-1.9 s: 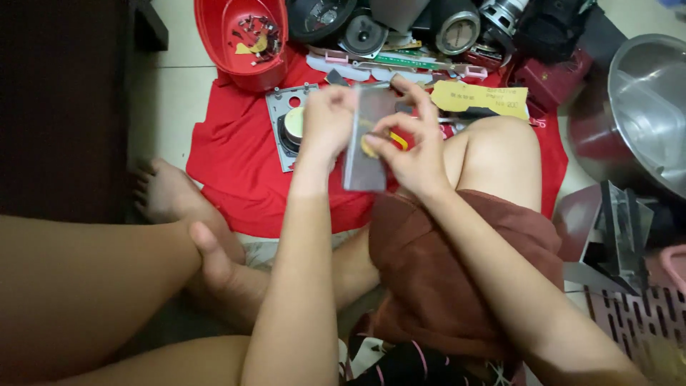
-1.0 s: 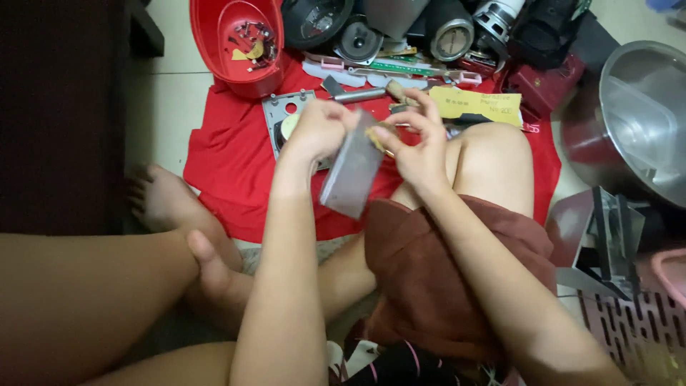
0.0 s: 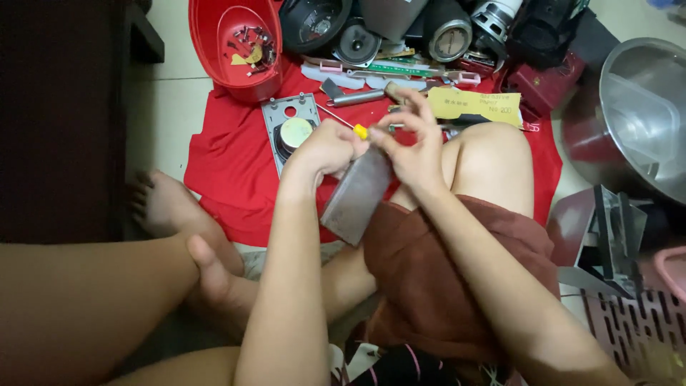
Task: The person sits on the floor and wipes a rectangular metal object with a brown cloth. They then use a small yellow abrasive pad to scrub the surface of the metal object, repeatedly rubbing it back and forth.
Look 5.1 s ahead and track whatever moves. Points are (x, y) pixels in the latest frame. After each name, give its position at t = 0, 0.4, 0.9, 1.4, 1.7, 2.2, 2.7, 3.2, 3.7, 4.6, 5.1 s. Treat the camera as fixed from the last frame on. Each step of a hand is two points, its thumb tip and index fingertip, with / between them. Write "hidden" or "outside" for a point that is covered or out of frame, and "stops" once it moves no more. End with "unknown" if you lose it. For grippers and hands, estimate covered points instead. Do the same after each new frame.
rectangular gray metal mesh grille: (358, 191) (356, 185) (360, 178) (360, 171) (359, 155) (358, 145) (358, 161) (349, 146) (347, 139) (350, 161) (343, 147)
small yellow abrasive paper piece: (375, 136) (369, 142) (374, 137) (384, 125) (376, 132) (355, 168) (377, 134) (363, 151) (365, 142) (364, 145) (353, 158)
left hand: (350, 145)/(363, 147) (353, 144)/(359, 147) (346, 133)/(362, 132) (350, 126)/(358, 128) (346, 114)/(352, 122) (337, 112)/(346, 113) (344, 116)/(353, 115) (334, 88)/(331, 113) (326, 81)/(329, 109) (352, 95)/(349, 118) (332, 89)/(333, 115)
right hand: (369, 135)/(377, 127) (366, 145)/(374, 136) (372, 136)/(380, 129) (377, 125)/(385, 119) (371, 140)/(377, 132) (354, 165)/(356, 153) (371, 136)/(375, 128) (365, 142)/(372, 142) (367, 145)/(368, 137) (366, 139)/(369, 132) (354, 150)/(359, 148)

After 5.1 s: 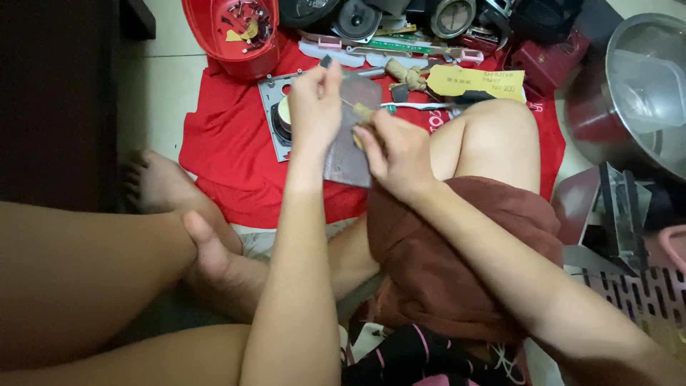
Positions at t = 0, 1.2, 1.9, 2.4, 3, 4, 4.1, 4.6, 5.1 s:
rectangular gray metal mesh grille: (349, 129) (356, 145) (355, 149) (358, 132) (348, 121) (341, 109) (340, 107) (344, 111) (332, 122)
small yellow abrasive paper piece: (360, 138) (386, 120) (379, 121) (356, 145) (374, 138) (365, 118) (356, 126) (383, 114) (350, 147)
left hand: (339, 68)/(339, 96) (354, 76)/(357, 100) (358, 79)/(358, 104) (351, 70)/(354, 96) (310, 64)/(320, 93) (295, 66)/(313, 86) (297, 65)/(314, 86) (296, 60)/(315, 87) (290, 68)/(303, 96)
right hand: (362, 130)/(366, 128) (380, 115)/(384, 118) (372, 117)/(376, 118) (357, 133)/(361, 135) (366, 133)/(372, 137) (362, 115)/(369, 116) (358, 124)/(364, 123) (378, 105)/(386, 113) (350, 139)/(356, 139)

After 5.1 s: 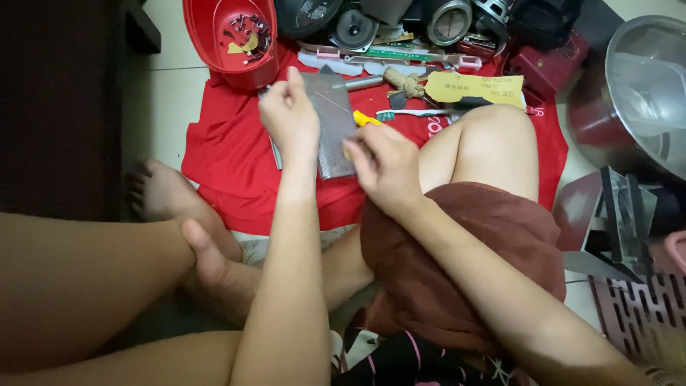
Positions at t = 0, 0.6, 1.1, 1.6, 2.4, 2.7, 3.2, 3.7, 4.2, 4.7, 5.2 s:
rectangular gray metal mesh grille: (333, 125) (346, 131) (349, 125) (340, 121) (341, 111) (340, 110) (352, 130) (354, 130) (351, 135) (344, 112) (348, 96)
small yellow abrasive paper piece: (350, 151) (358, 143) (362, 133) (345, 167) (346, 178) (351, 177) (384, 111) (361, 137) (380, 112) (370, 137) (389, 116)
left hand: (291, 73)/(304, 101) (320, 75)/(328, 102) (327, 85)/(330, 99) (312, 107)/(318, 118) (316, 89)/(325, 113) (318, 86)/(327, 112) (342, 100)/(343, 125) (333, 95)/(339, 125) (337, 102)/(341, 126) (319, 93)/(319, 111) (341, 75)/(357, 82)
right hand: (351, 143)/(356, 143) (355, 137)/(361, 130) (353, 138)/(358, 120) (334, 169)/(339, 153) (342, 177)/(350, 167) (346, 175)/(352, 165) (385, 109)/(391, 111) (358, 137)/(374, 133) (376, 110)/(383, 117) (359, 134)/(362, 133) (384, 120)/(383, 131)

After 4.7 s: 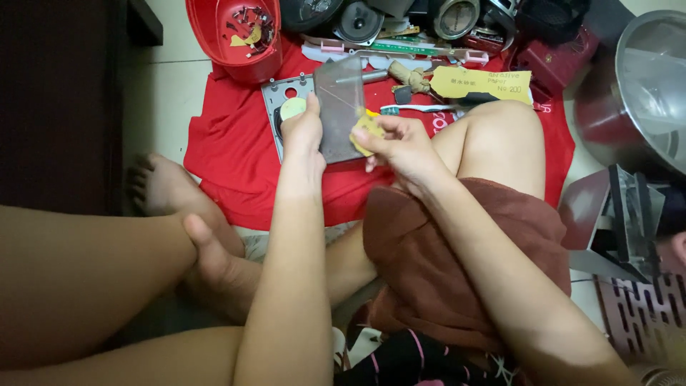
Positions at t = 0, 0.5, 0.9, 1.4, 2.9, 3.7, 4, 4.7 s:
rectangular gray metal mesh grille: (342, 109) (344, 93) (319, 100) (327, 111) (345, 99) (358, 114) (362, 125) (368, 131)
small yellow abrasive paper piece: (367, 134) (386, 113) (389, 104) (368, 113) (362, 163) (370, 126) (405, 87) (448, 79)
left hand: (316, 90)/(316, 108) (336, 72)/(354, 79) (316, 61)/(325, 74) (299, 79)/(325, 87) (342, 78)/(342, 105) (365, 94)/(353, 111) (371, 102)/(360, 115) (375, 110)/(365, 119)
right hand: (356, 131)/(360, 131) (381, 117)/(380, 128) (385, 108)/(391, 105) (376, 117)/(387, 116) (366, 148)/(373, 138) (379, 124)/(384, 119) (405, 100)/(405, 99) (424, 102)/(442, 101)

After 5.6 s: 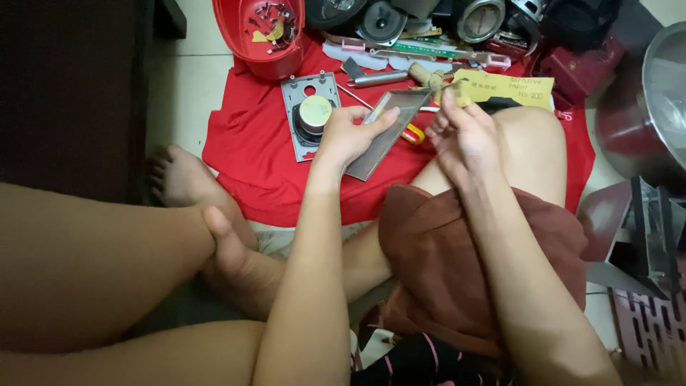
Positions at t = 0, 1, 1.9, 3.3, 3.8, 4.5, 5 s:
rectangular gray metal mesh grille: (384, 133) (370, 106) hidden (379, 113) (378, 112) (384, 122) (376, 122)
small yellow abrasive paper piece: (450, 93) (425, 110) hidden hidden hidden (392, 122) (380, 129)
left hand: (391, 113)/(379, 123) (359, 93)/(358, 95) (402, 85)/(389, 100) (395, 115)/(392, 114) (392, 109)/(389, 109) (359, 56)/(352, 73) (342, 72)/(383, 67)
right hand: (430, 105)/(444, 115) (412, 113)/(421, 119) (381, 140)/(382, 119) (370, 147)/(374, 145) (369, 152)/(374, 149) (380, 125)/(390, 131) (367, 138)/(374, 128)

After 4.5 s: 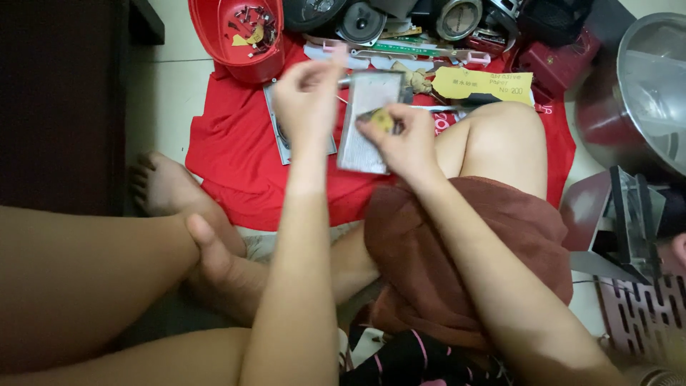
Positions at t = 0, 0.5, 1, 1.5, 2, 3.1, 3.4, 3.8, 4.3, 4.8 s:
rectangular gray metal mesh grille: (370, 121) (362, 122) (347, 136) (349, 137) (342, 127) (347, 142) (350, 150) stops
small yellow abrasive paper piece: (377, 121) (366, 128) (349, 152) (350, 150) (336, 164) (354, 137) (359, 134) (358, 135) (364, 123) (355, 139)
left hand: (341, 56)/(336, 73) (326, 72)/(367, 67) (317, 73)/(357, 78) (333, 69)/(369, 85) (332, 67)/(368, 78) (356, 70)/(369, 104) (366, 87)/(372, 118) (373, 80)/(379, 105) (360, 86)/(371, 109) (363, 78)/(378, 106)
right hand: (365, 125)/(376, 130) (353, 138)/(359, 128) (342, 137)/(365, 152) (343, 139)/(367, 153) (336, 151)/(352, 157) (352, 134)/(356, 131) (357, 133)/(362, 129) (355, 133)/(359, 131) (362, 132)/(367, 127) (356, 136)/(357, 131)

